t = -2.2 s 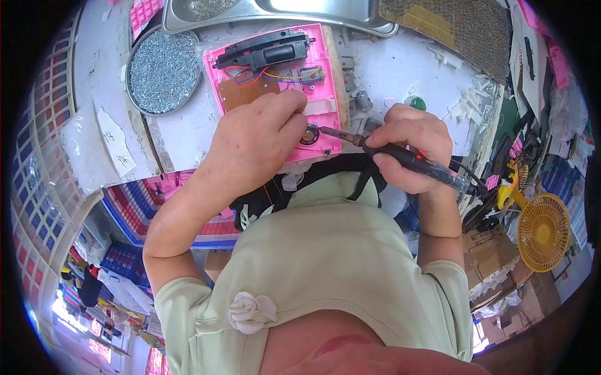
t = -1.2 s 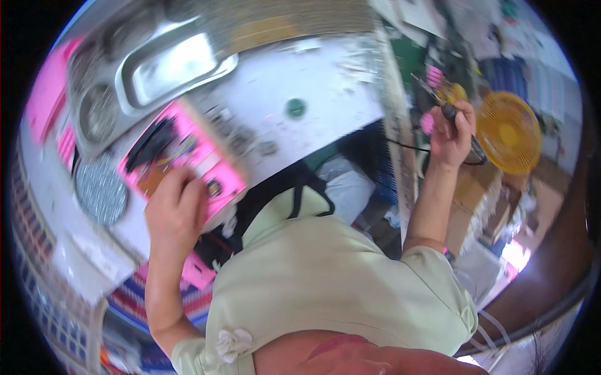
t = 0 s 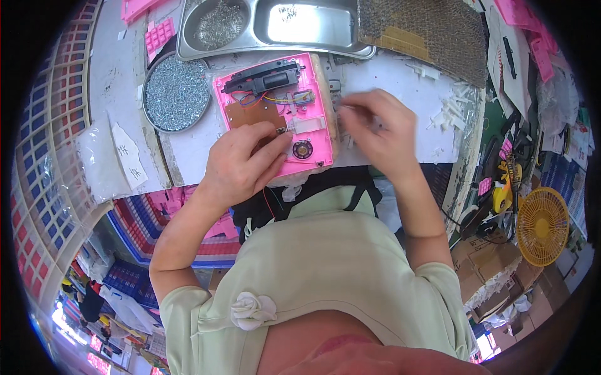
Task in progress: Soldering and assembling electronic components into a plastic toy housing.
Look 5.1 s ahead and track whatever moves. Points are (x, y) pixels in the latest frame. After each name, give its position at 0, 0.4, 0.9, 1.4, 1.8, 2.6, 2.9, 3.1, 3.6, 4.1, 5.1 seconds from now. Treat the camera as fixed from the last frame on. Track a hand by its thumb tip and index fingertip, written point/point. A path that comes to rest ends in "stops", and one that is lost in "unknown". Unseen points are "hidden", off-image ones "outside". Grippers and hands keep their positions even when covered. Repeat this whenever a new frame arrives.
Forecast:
pink plastic back cover: hidden hidden hidden hidden hidden hidden (533, 65) (447, 82) (282, 107) (282, 117) (276, 118)
left hand: (276, 154)/(288, 134) (289, 132)/(295, 110) (299, 126)/(301, 105) (289, 117)/(290, 103) (280, 104)/(285, 90) (277, 118)/(293, 101) (275, 128)/(297, 109) (320, 179)/(326, 142) (255, 136)/(215, 89) (260, 146)/(226, 104) (252, 153)/(235, 126)
right hand: (343, 111)/(347, 103) (309, 99)/(326, 96) (319, 98)/(330, 95) (319, 95)/(333, 100) (302, 100)/(323, 99) (513, 15)/(517, 16) (547, 105)/(566, 105) (478, 154)/(516, 118) (334, 142)/(344, 89) (325, 153)/(331, 102) (322, 152)/(311, 106)

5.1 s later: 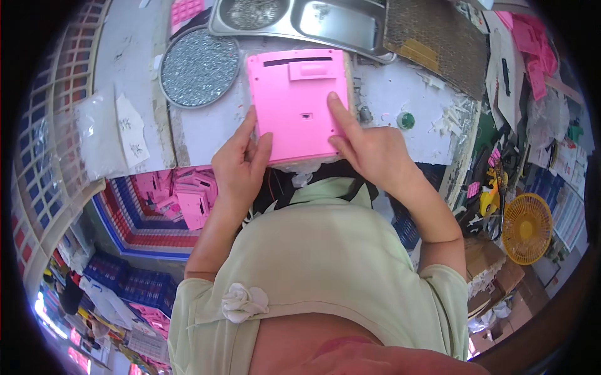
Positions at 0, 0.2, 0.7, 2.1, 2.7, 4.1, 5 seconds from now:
left hand: (267, 138)/(253, 109) (234, 119)/(227, 99) (189, 79)/(182, 84) (179, 82)/(173, 86) (252, 130)/(239, 132) (276, 147)/(272, 140) (313, 156)/(314, 147)
right hand: (335, 143)/(331, 98) (340, 135)/(335, 97) (202, 55)/(210, 50) (198, 53)/(202, 49) (229, 46)/(229, 37) (329, 137)/(335, 126) outside

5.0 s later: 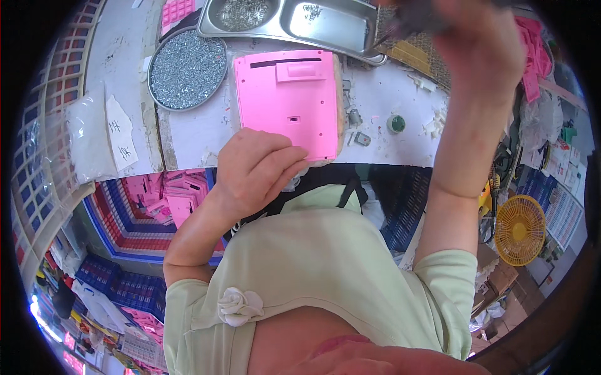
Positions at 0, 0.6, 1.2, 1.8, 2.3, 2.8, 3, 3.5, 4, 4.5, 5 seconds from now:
gray electric screwdriver: (423, 17) (463, 191) (434, 211) (434, 199) (463, 205) (470, 226) (462, 226) (458, 89) (464, 193) (433, 207) (428, 213)
left hand: (299, 160)/(299, 151) (304, 163)/(297, 155) (296, 139)/(279, 134) (295, 135)/(285, 131) (306, 153)/(302, 148) (329, 174)/(318, 175) (329, 177)/(319, 177) (338, 153)/(334, 150) (292, 131)/(277, 130) (297, 130)/(284, 128) (300, 131)/(286, 130)
right hand: outside (383, 244)/(380, 162) (363, 212)/(371, 180) (353, 199)/(366, 173) (422, 235)/(425, 185) (443, 268)/(450, 221) (421, 267)/(427, 218) (359, 116)/(368, 82) (376, 187)/(392, 148) (356, 198)/(365, 172) (348, 213)/(356, 191)

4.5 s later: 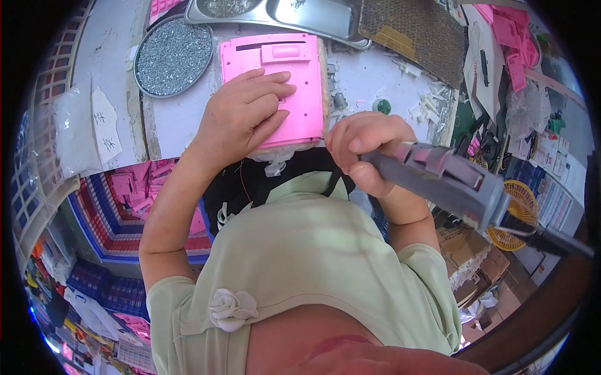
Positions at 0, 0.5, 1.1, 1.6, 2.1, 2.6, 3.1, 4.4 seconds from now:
gray electric screwdriver: (427, 178) (423, 182) (462, 195) (469, 220) (464, 212) (464, 205) (440, 181) (421, 86)
left hand: (282, 112)/(269, 110) (286, 113)/(271, 112) (294, 152)/(294, 148) (322, 189)/(314, 192) (322, 184)/(311, 190) (314, 185)/(305, 185) (279, 117)/(266, 119) (285, 117)/(281, 106)
right hand: (346, 172)/(355, 145) (339, 187)/(345, 164) (428, 234)/(422, 195) (429, 261)/(437, 232) (430, 256)/(437, 224) (431, 244)/(432, 211) (376, 188)/(383, 152) (332, 105)/(353, 87)

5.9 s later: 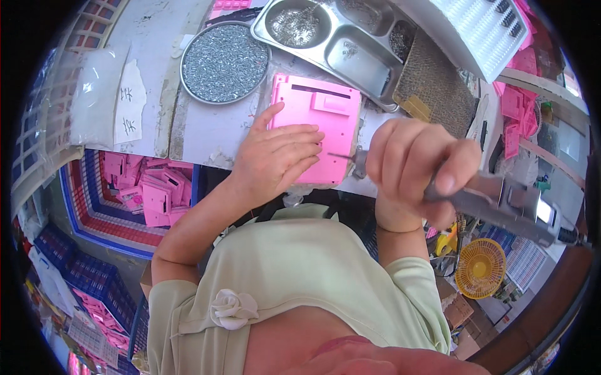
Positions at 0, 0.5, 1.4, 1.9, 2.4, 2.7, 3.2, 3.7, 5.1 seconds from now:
gray electric screwdriver: (470, 192) (431, 162) (406, 67) (418, 87) (417, 111) (430, 119) (425, 128) (416, 114) (386, 183)
left hand: (312, 159)/(317, 149) (293, 145)/(293, 134) (230, 72)/(229, 69) (290, 110)/(275, 108) (276, 114)/(260, 115) (275, 116)/(262, 118) (280, 125)/(265, 125) (275, 127)/(269, 121) (278, 149)/(276, 142)
right hand: (443, 236)/(439, 191) (381, 215)/(379, 156) (314, 66)/(317, 30) (369, 103)/(364, 42) (357, 140)/(360, 74) (376, 156)/(382, 86) (375, 168)/(379, 98) (347, 119)/(359, 68) (325, 211)/(322, 153)

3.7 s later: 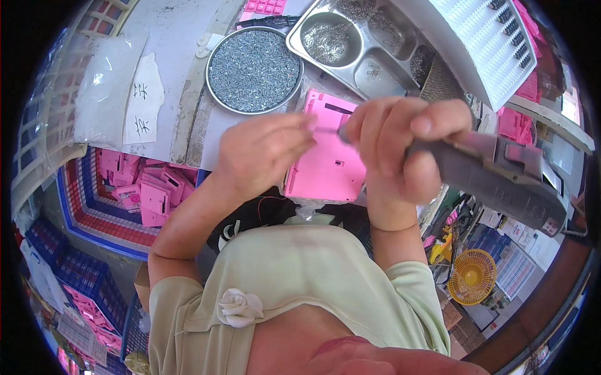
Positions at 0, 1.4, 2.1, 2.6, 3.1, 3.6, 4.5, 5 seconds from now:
gray electric screwdriver: (465, 173) (438, 224) (397, 216) (397, 260) (391, 256) (455, 245) (466, 193) (478, 229)
left hand: (305, 144)/(303, 139) (303, 164)/(304, 158) (263, 83)/(252, 83) (288, 185)/(287, 179) (275, 180)/(299, 170) (283, 179)/(307, 167) (327, 174)/(343, 162) (346, 129)/(356, 106)
right hand: (414, 169)/(422, 121) (386, 242)/(387, 193) (297, 200)/(312, 189) (342, 269)/(343, 224) (311, 246)/(320, 228) (407, 246)/(419, 206) (408, 166)/(421, 156) (439, 217)/(445, 191)

